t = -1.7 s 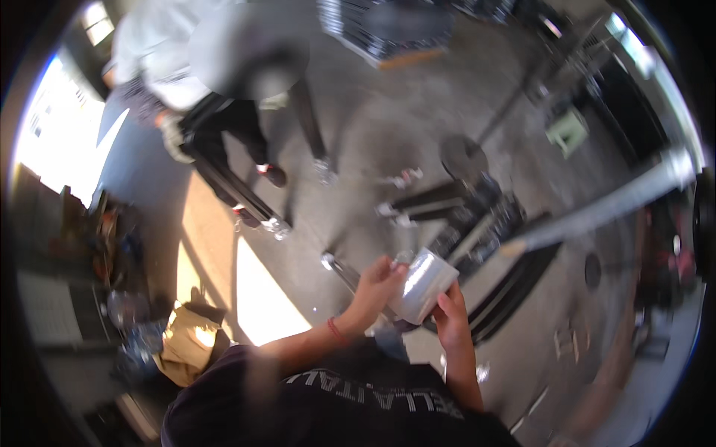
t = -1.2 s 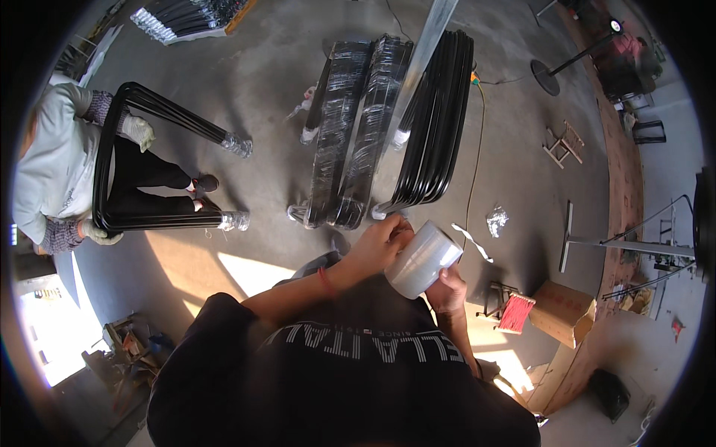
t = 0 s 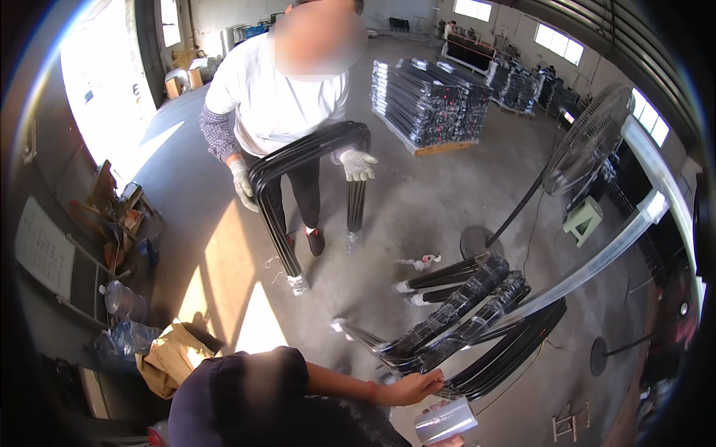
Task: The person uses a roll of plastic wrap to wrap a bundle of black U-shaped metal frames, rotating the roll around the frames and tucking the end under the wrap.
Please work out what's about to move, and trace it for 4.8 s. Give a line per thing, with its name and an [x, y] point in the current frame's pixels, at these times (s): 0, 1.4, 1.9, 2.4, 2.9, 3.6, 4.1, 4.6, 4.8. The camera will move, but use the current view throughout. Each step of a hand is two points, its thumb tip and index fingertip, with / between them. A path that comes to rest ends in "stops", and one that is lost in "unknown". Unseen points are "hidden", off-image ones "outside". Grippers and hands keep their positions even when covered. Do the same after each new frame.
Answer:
roll of clear plastic wrap: [445, 421] [451, 416] [455, 408] [454, 405] [453, 403] [450, 416] stops
left hand: [441, 387]/[439, 382] [435, 386]/[462, 369] [450, 240]/[410, 169] [444, 237]/[408, 168] [459, 246]/[438, 182] [458, 375]/[480, 365] [457, 374]/[478, 364] [449, 376]/[466, 373] [447, 387]/[460, 386]
right hand: [459, 433]/[456, 402] [452, 438]/[448, 397] [456, 433]/[449, 390] [456, 429]/[449, 388] [455, 424]/[448, 382] [456, 430]/[449, 391] [455, 429]/[451, 392] [458, 435]/[453, 395] [458, 439]/[456, 397]

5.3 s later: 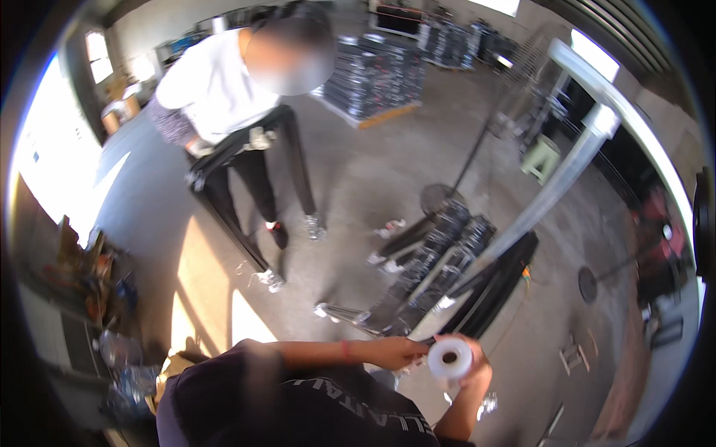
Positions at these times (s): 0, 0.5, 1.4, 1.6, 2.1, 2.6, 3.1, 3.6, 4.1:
roll of clear plastic wrap: [450, 361] [434, 351] [435, 347] [435, 348] [425, 347] [433, 334] [503, 400] [547, 416] [438, 351]
left hand: [414, 360]/[425, 358] [374, 373]/[387, 370] [397, 340]/[413, 326] [401, 338]/[412, 329] [397, 331]/[398, 327] [349, 291]/[364, 280] unknown
right hand: [460, 388]/[441, 339] [444, 374]/[424, 334] [447, 371]/[426, 320] [444, 368]/[423, 323] [441, 360]/[411, 320] [443, 364]/[440, 283] [476, 431]/[579, 317] [515, 409]/[620, 309] [440, 373]/[439, 316]

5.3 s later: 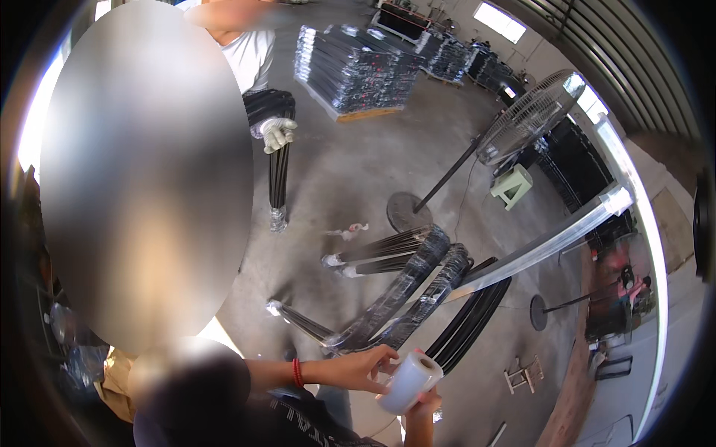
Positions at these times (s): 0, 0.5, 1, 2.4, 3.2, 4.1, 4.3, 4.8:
roll of clear plastic wrap: [411, 382] [410, 392] [408, 421] [458, 346] [403, 298] [417, 314] [420, 323] [410, 336]
bundle of black U-shaped metal frames: [474, 318] [474, 318] [474, 318] [487, 308] [476, 289] [495, 306] [492, 317] [483, 348]
left hand: [387, 389]/[395, 357] [386, 359]/[387, 362] [384, 383]/[377, 384] [414, 332]/[410, 339] [413, 312]/[401, 288] [416, 324]/[417, 311] [424, 337]/[422, 320] [414, 335]/[416, 327]
right hand: [420, 395]/[417, 356] [428, 402]/[407, 368] [432, 431]/[403, 399] [450, 346]/[457, 335] [424, 305]/[419, 295] [417, 332]/[455, 350] [430, 343]/[453, 355] [442, 364]/[463, 371]

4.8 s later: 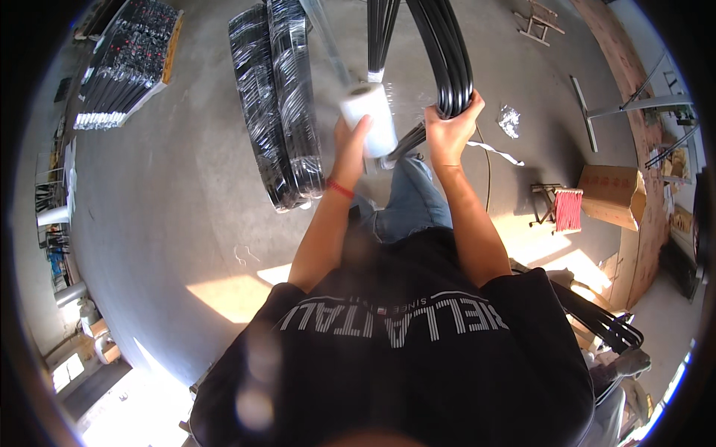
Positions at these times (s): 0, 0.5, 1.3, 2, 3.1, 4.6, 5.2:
roll of clear plastic wrap: [369, 121] [426, 169] [345, 195] [297, 211] [439, 130] [421, 84] [343, 95]
bundle of black U-shaped metal frames: [444, 47] [386, 49] [399, 53] [388, 57] [383, 45] [374, 39] [380, 42]
left hand: [367, 117]/[364, 105] [433, 198]/[427, 123] [337, 182]/[357, 166] [291, 203]/[324, 185] [419, 121]/[434, 112] [384, 79]/[398, 82] [382, 124]/[361, 98]
right hand: [434, 106]/[467, 89] [379, 110]/[411, 86] [380, 111]/[419, 81] [367, 119]/[406, 76] [411, 157]/[473, 99] [417, 87]/[408, 69] [366, 89]/[349, 82]

